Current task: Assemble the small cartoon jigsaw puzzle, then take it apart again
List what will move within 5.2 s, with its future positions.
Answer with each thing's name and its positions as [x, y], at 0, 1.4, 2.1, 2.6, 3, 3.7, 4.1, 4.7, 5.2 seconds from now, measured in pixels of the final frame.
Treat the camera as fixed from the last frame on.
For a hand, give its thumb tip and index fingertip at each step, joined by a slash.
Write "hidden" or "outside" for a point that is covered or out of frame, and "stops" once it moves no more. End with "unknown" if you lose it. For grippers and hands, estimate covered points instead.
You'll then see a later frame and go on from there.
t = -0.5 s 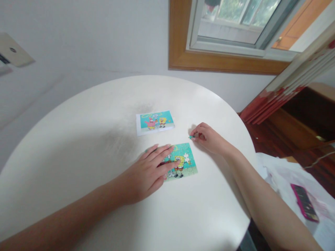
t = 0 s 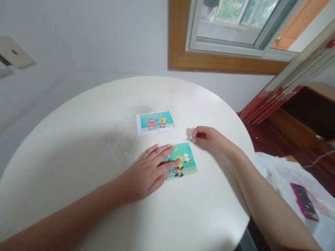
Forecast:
small turquoise jigsaw piece: [191, 139] [186, 155] [189, 153] [188, 155] [189, 157] [189, 160] stops
right hand: [194, 140]/[194, 140] [188, 155]/[185, 157] [191, 154]/[188, 154] [189, 159]/[186, 156] [190, 156]/[187, 157] [190, 159]/[188, 161] [190, 159]/[188, 162] [192, 152]/[188, 154] [190, 144]/[188, 147]

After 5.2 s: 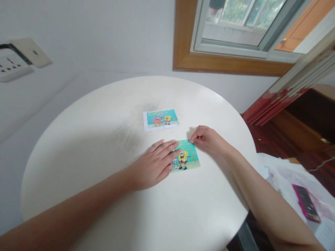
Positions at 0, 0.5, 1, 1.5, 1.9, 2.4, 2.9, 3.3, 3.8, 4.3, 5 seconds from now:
left hand: [171, 166]/[181, 154] [170, 159]/[177, 147] [167, 159]/[171, 139] [169, 165]/[172, 142] [166, 152]/[172, 141] [165, 149]/[172, 140] [167, 156]/[173, 141] [166, 156]/[172, 141] [167, 156]/[170, 139] [168, 156]/[170, 137] [175, 168]/[186, 155]
right hand: [193, 140]/[191, 143] [192, 138]/[190, 140] [189, 138]/[183, 126] [184, 143]/[182, 130] unknown

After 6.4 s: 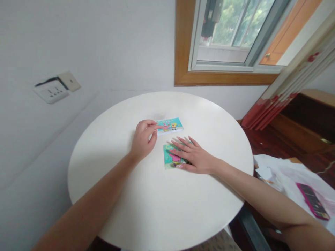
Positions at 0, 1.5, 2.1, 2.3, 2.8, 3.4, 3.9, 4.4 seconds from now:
small cartoon jigsaw puzzle: [183, 155] [208, 128] [211, 126] [211, 126] stops
left hand: [156, 131]/[163, 129] [158, 133]/[165, 131] [158, 134]/[166, 132] [159, 134]/[166, 132] [169, 145]/[173, 134] [174, 162]/[170, 146] [172, 160]/[170, 146] [172, 160]/[170, 146]
right hand: [179, 168]/[170, 151] [206, 134]/[199, 126] [206, 129]/[203, 119] [201, 131]/[200, 122] [201, 131]/[198, 120] [183, 157]/[181, 142] [182, 157]/[181, 142] unknown

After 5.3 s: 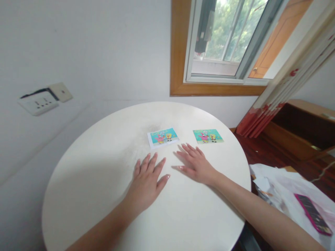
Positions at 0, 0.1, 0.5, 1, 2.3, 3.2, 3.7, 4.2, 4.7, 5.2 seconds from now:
small cartoon jigsaw puzzle: [208, 137] [208, 137] [208, 137] [206, 136] [180, 168] [169, 169] [169, 170] [168, 171] [168, 175] [169, 177]
left hand: [167, 176]/[165, 160] [166, 175]/[164, 160] [157, 167]/[160, 155] [161, 174]/[168, 163] [170, 177]/[165, 159] [167, 176]/[159, 160] [166, 176]/[159, 159] [164, 172]/[159, 157] [168, 173]/[161, 163] [169, 173]/[164, 165]
right hand: [181, 166]/[178, 151] [189, 153]/[187, 140] [210, 129]/[214, 122] [202, 134]/[205, 128] [176, 167]/[180, 154] [180, 154]/[176, 153] [172, 158]/[178, 156] [172, 158]/[178, 157] [170, 160]/[174, 160] [169, 161]/[174, 163]

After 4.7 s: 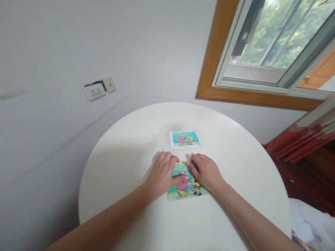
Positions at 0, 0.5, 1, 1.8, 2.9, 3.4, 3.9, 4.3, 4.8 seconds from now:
left hand: [185, 177]/[179, 164] [186, 177]/[182, 167] [185, 176]/[180, 171] [178, 162]/[177, 164] [180, 174]/[184, 169] [180, 166]/[185, 164] [180, 166]/[186, 165] [183, 195]/[185, 172] [184, 172]/[181, 174]
right hand: [189, 163]/[192, 165] [187, 164]/[192, 168] [190, 160]/[192, 169] [187, 182]/[184, 162] [186, 179]/[192, 172] [190, 165]/[195, 169] [191, 160]/[195, 169] [192, 186]/[190, 165] [188, 170]/[194, 173]

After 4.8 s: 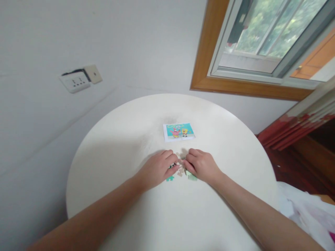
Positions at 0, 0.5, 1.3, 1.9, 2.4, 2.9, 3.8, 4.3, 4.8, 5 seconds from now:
left hand: [179, 165]/[175, 166] [179, 164]/[179, 158] [174, 158]/[179, 155] [180, 167]/[183, 164] [181, 176]/[184, 164] [179, 170]/[185, 163] [181, 171]/[186, 166] [184, 176]/[188, 163] [182, 173]/[187, 166] [182, 170]/[185, 168]
right hand: [183, 162]/[188, 165] [187, 155]/[183, 158] [187, 177]/[189, 159] [183, 172]/[187, 165] [191, 159]/[193, 167] [202, 176]/[195, 166] [196, 167]/[196, 170] [193, 173]/[189, 164] [191, 172]/[186, 169] [193, 167]/[186, 165]

